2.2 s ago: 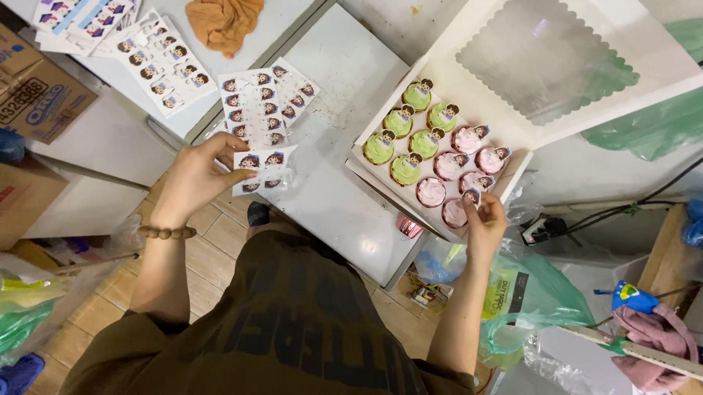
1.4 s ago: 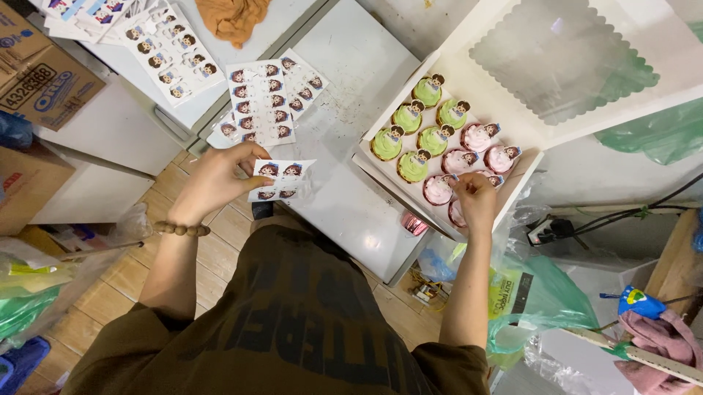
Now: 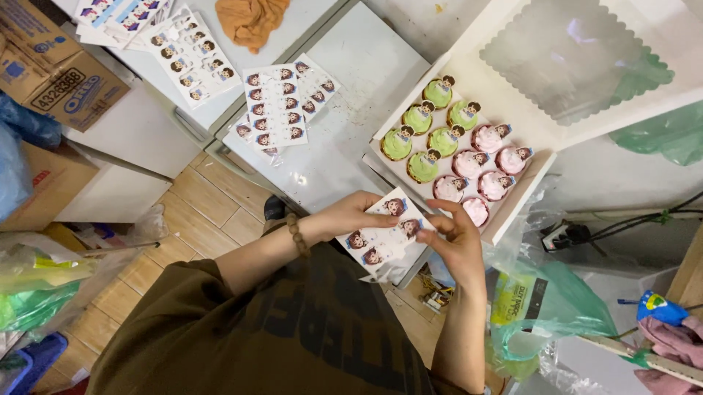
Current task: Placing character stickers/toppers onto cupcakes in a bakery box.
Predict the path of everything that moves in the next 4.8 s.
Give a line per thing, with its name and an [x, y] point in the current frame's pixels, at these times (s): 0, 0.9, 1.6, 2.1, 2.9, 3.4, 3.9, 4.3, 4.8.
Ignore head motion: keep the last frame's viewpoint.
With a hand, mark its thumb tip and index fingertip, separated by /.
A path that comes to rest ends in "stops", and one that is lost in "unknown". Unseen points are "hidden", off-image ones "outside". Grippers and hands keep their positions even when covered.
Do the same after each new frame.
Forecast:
partly used character sticker sheet: [384, 235] [360, 237] [349, 242] [349, 243] [340, 240] [332, 240] [329, 241] stops
girl character cupcake topper: [411, 227] [528, 224] [489, 216] [487, 215] hidden hidden hidden hidden hidden
left hand: [395, 224]/[400, 220] [374, 219]/[375, 220] [361, 225]/[361, 229] [363, 226]/[362, 230] [351, 223]/[348, 232] [344, 222]/[341, 228] [340, 222]/[338, 228] [340, 222]/[337, 230] [336, 218]/[333, 227]
right hand: [419, 232]/[431, 203] [513, 218]/[514, 214] [489, 218]/[499, 210] [493, 215]/[504, 211] [479, 179]/[480, 159] [476, 147]/[468, 120] [461, 133]/[470, 113] [487, 126]/[486, 104] [473, 111]/[467, 86]

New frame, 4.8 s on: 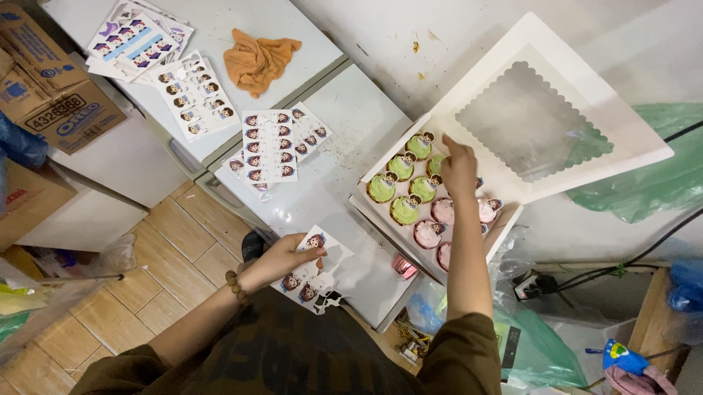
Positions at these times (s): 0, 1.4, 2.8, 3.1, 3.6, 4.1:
partly used character sticker sheet: [312, 269] [308, 265] [302, 265] [300, 264] [298, 263] [308, 265]
left hand: [324, 249]/[321, 258] [320, 247]/[317, 255] [314, 245]/[311, 253] [311, 245]/[309, 254] [309, 242]/[309, 251] [320, 247]/[317, 258]
right hand: [451, 159]/[446, 137] [416, 153]/[423, 150] [440, 138]/[442, 140] [438, 139]/[439, 139] [461, 154]/[464, 151] [463, 161]/[462, 160]

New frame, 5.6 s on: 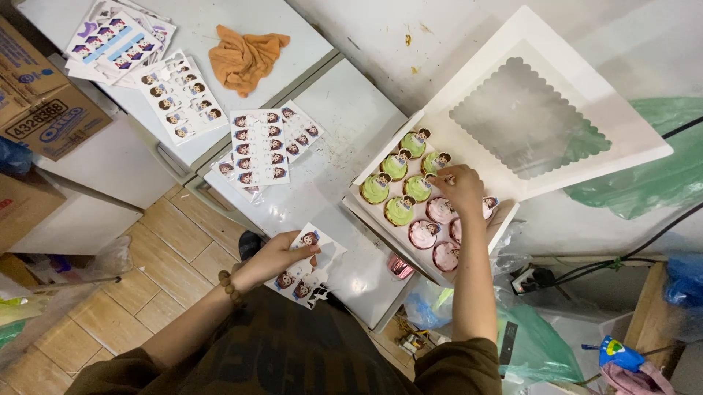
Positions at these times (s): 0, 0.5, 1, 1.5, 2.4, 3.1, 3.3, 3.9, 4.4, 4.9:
right hand: [434, 177]/[441, 173] [431, 178]/[439, 174] [435, 178]/[441, 176] [407, 198]/[418, 197] [408, 191]/[416, 184] [391, 173]/[399, 175] [389, 174]/[398, 175] [396, 170]/[399, 167] [388, 176]/[395, 176] [446, 179]/[450, 175]

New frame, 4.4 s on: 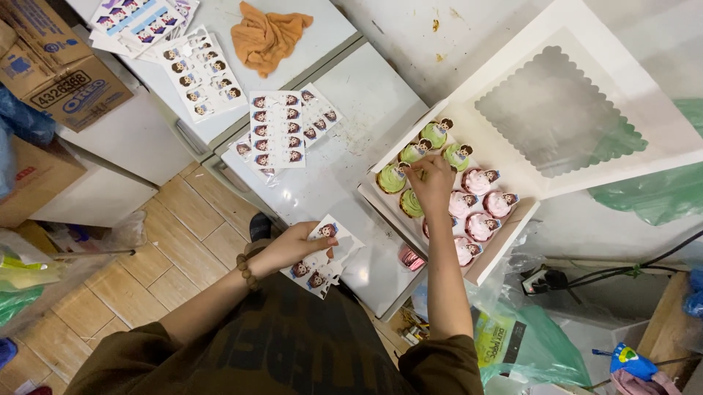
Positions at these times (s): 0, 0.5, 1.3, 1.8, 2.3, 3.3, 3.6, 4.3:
partly used character sticker sheet: [322, 256] [318, 254] [325, 259] [326, 256] [334, 257] [331, 256] [335, 258] [337, 260]
left hand: [335, 239]/[331, 247] [332, 239]/[328, 247] [338, 244]/[333, 254] [340, 241]/[334, 252] [347, 243]/[340, 254] [345, 242]/[342, 250] [349, 244]/[342, 255] [352, 246]/[345, 257]
right hand: [405, 168]/[413, 168] [467, 174]/[471, 171] [472, 194]/[479, 194] [472, 201]/[479, 200] [451, 216]/[459, 218] [470, 220]/[479, 215] [479, 248]/[486, 242] [481, 240]/[487, 235]

